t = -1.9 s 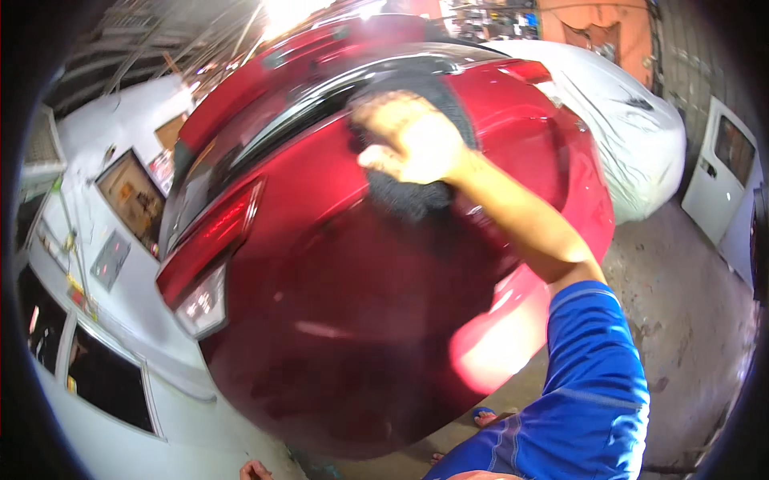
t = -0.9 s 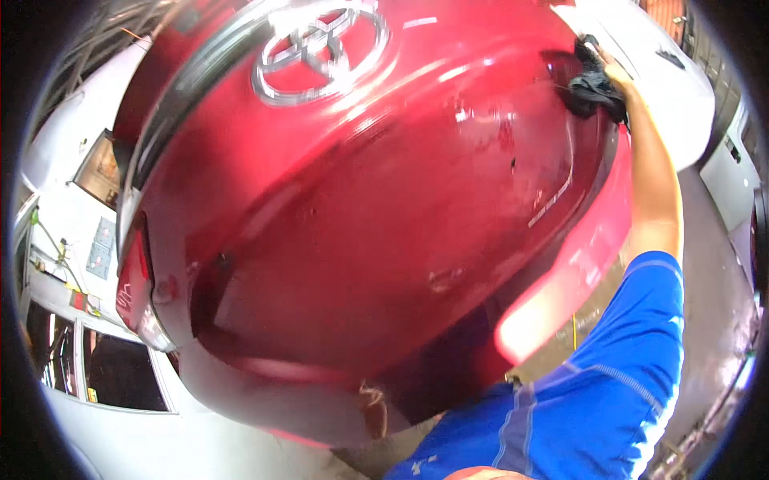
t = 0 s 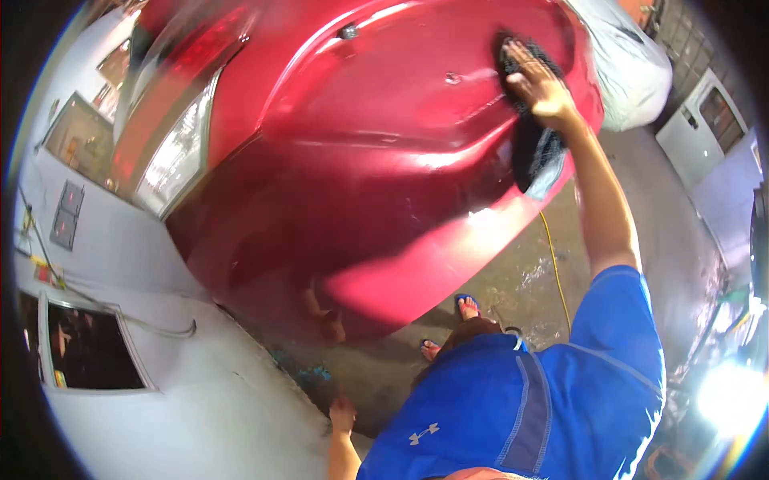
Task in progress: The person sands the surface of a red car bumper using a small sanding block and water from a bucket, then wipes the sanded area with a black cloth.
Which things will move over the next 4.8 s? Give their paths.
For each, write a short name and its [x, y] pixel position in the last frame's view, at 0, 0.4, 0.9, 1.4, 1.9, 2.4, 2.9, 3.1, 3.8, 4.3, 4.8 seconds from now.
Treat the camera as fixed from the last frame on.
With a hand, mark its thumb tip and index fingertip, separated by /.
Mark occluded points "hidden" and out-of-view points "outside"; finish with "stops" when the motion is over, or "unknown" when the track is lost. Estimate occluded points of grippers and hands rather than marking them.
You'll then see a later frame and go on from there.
black microfiber cloth: [535, 120] [386, 169] [256, 269] [245, 266] [494, 172] [308, 237] [413, 83] [425, 66] [529, 32] [543, 36] [543, 26]
left hand: [351, 397]/[354, 402] [355, 391]/[352, 390] [215, 311]/[201, 276] [259, 265]/[205, 252] [531, 198]/[521, 159] [331, 209]/[264, 191] [459, 49]/[391, 28] [459, 42]/[399, 27] [558, 40]/[532, 9] [540, 8]/[523, 2] [457, 167]/[437, 167]
right hand: [511, 82]/[509, 56] [336, 177]/[336, 122] [229, 291]/[207, 285] [527, 278]/[522, 274] [492, 318]/[485, 311] [522, 277]/[517, 273] [486, 279]/[475, 273] [503, 280]/[495, 272] [556, 217]/[552, 209] [539, 24]/[534, 12] [551, 20]/[551, 9]

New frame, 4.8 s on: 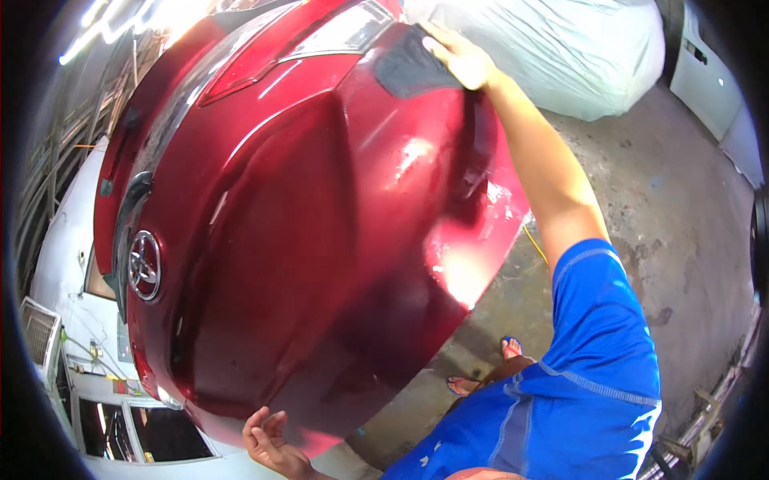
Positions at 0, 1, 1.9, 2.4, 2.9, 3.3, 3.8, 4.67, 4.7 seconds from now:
black microfiber cloth: [421, 66] [427, 220] [277, 425] [450, 304] [248, 393] [271, 427] [189, 373] [258, 427] [262, 425]
left hand: [251, 430]/[258, 413] [320, 422]/[320, 409] [323, 475]/[326, 470] outside [357, 431]/[356, 427] [373, 447]/[377, 448] [358, 424]/[362, 424] [239, 417]/[236, 411] [233, 417]/[229, 411]
right hand: [422, 53]/[425, 25] [372, 282]/[363, 232] [300, 451]/[279, 444] [447, 333]/[443, 286] [260, 402]/[214, 383] [284, 440]/[266, 432] [170, 369]/[144, 344] [257, 430]/[241, 416] [267, 436]/[260, 423]

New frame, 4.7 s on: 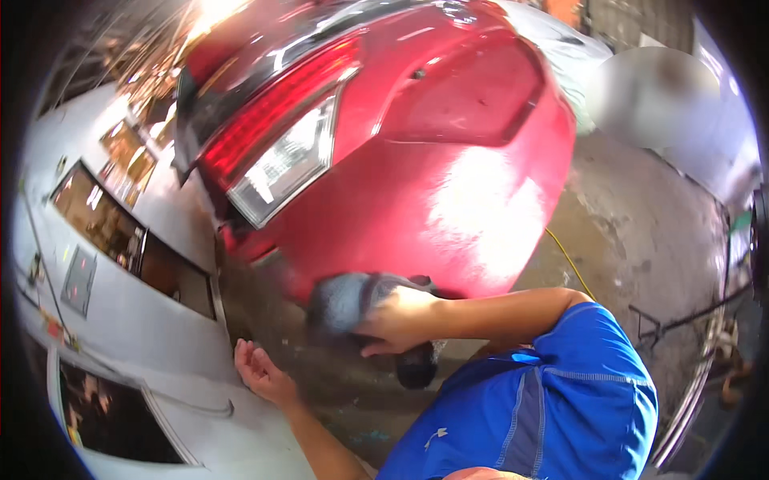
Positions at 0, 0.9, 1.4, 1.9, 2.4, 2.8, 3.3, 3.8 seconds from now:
black microfiber cloth: [367, 314] [430, 278] [542, 168] [558, 133] [533, 80] [507, 63] [524, 71] [555, 120]
left hand: [261, 360]/[251, 352] [512, 335]/[513, 330] [541, 286]/[543, 276] [558, 244]/[548, 239] [555, 231]/[542, 235] [572, 184]/[564, 191] [582, 179]/[566, 181] [566, 139]/[551, 131]
right hand: [373, 339]/[362, 314] [437, 317]/[427, 296] [528, 152]/[533, 152] [551, 125]/[555, 128] [522, 60]/[519, 59] [501, 61]/[493, 62] [515, 51]/[509, 48] [571, 132]/[562, 115]

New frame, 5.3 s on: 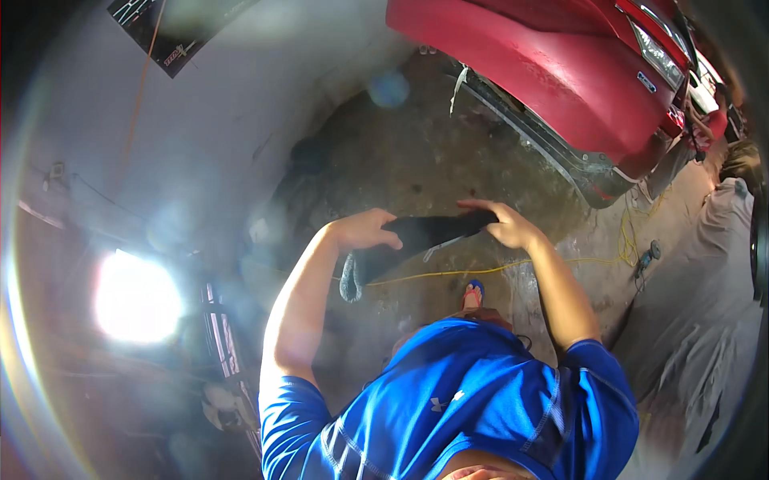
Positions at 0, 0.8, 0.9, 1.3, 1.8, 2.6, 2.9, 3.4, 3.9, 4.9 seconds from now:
black microfiber cloth: [418, 235] [458, 228] [466, 225] [487, 190] [510, 172] [553, 226] [526, 249] [531, 234] [494, 235] [532, 216]
left hand: [401, 247]/[405, 235] [434, 254]/[428, 246] [450, 243]/[440, 236] [469, 217]/[469, 200] [530, 220]/[534, 204] [543, 221]/[539, 239] [526, 265]/[529, 243] [518, 217]/[521, 241] [484, 249]/[486, 233] [543, 192]/[536, 190]
right hand: [485, 236]/[459, 206] [476, 241]/[472, 223] [480, 242]/[484, 226] [518, 202]/[502, 172] [527, 161]/[510, 126] [544, 246]/[576, 222] [530, 271]/[528, 250] [538, 242]/[559, 223] [508, 251]/[507, 245] [517, 235]/[517, 229]

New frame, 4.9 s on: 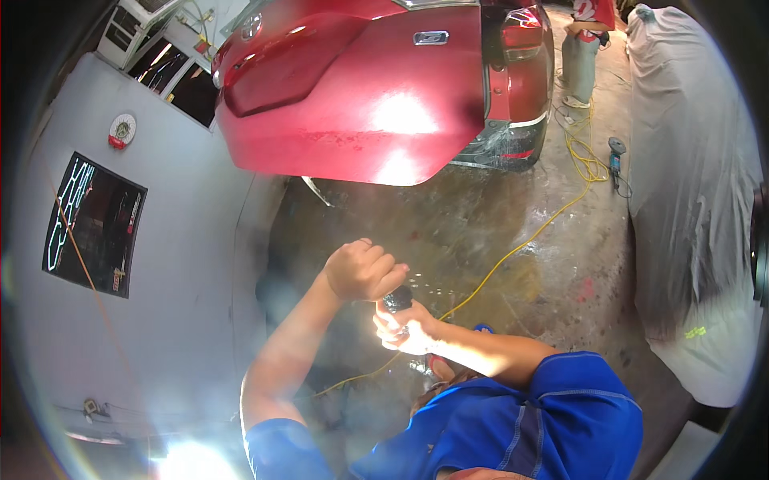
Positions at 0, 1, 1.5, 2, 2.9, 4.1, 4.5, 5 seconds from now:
black microfiber cloth: [398, 299] [456, 299] [427, 235] [372, 121] [409, 165] [453, 90] [369, 157] [441, 87]
left hand: [397, 267]/[386, 273] [454, 316]/[448, 294] [396, 229]/[383, 224] [411, 110]/[373, 86] [428, 149]/[384, 152] [408, 209]/[411, 208] [461, 298]/[457, 296] [481, 327]/[465, 324]
right hand: [391, 328]/[393, 318] [459, 306]/[455, 289] [450, 254]/[445, 216] [471, 218]/[481, 196] [532, 236]/[531, 219] [414, 103]/[427, 66] [355, 186]/[336, 162] [433, 101]/[416, 61]

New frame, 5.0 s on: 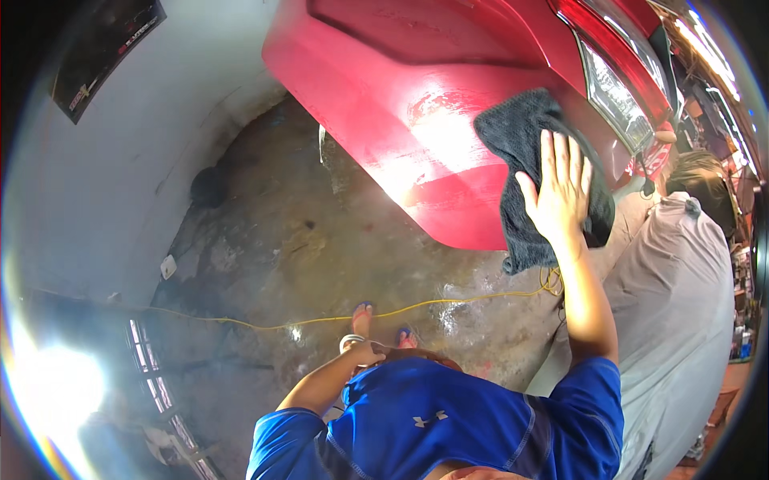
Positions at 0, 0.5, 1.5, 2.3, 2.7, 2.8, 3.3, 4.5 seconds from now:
black microfiber cloth: [541, 174] [498, 209] [370, 112] [480, 157] [496, 234] [505, 267] [590, 191] [477, 197]
left hand: [388, 361]/[374, 346] [410, 280]/[408, 271] [375, 125]/[379, 108] [513, 175]/[492, 131] [540, 261]/[554, 240] [552, 290]/[559, 274] [523, 225]/[527, 184] [379, 267]/[379, 260]
right hand: [521, 176]/[545, 133] [474, 201]/[481, 193] [460, 284]/[460, 284] [480, 309]/[480, 307] [505, 300]/[517, 288] [523, 303]/[549, 289] [568, 192]/[590, 177] [464, 223]/[468, 179]

